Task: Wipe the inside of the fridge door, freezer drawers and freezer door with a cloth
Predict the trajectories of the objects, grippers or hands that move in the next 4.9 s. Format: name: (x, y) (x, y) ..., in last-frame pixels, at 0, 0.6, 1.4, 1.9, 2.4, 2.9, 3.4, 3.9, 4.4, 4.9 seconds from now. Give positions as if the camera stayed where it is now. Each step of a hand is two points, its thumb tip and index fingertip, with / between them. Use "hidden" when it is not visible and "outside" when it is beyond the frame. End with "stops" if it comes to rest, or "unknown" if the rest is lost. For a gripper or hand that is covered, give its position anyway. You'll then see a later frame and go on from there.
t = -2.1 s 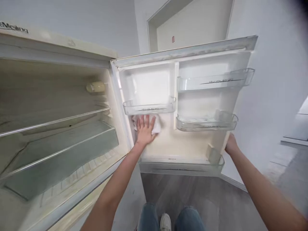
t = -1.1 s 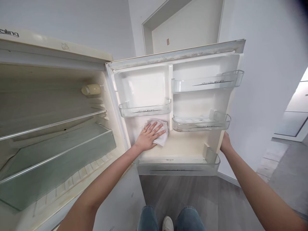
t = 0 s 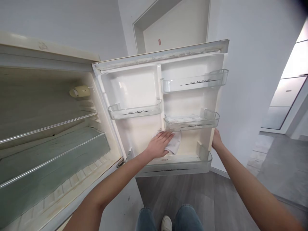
white cleaning cloth: (171, 141) (190, 138) (207, 139) (200, 147) (169, 154) (149, 147) (137, 141) (135, 132) (133, 133) (148, 146)
left hand: (170, 150)/(174, 135) (189, 142)/(191, 130) (207, 144)/(204, 129) (195, 153)/(201, 139) (161, 158)/(173, 154) (141, 151)/(154, 145) (136, 147)/(137, 135) (133, 139)/(132, 124) (128, 141)/(127, 127) (141, 148)/(147, 138)

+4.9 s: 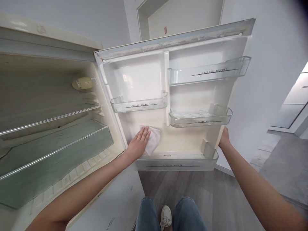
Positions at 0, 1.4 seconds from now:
white cleaning cloth: (151, 140) (190, 156)
left hand: (143, 142)/(150, 132) (182, 155)/(188, 152)

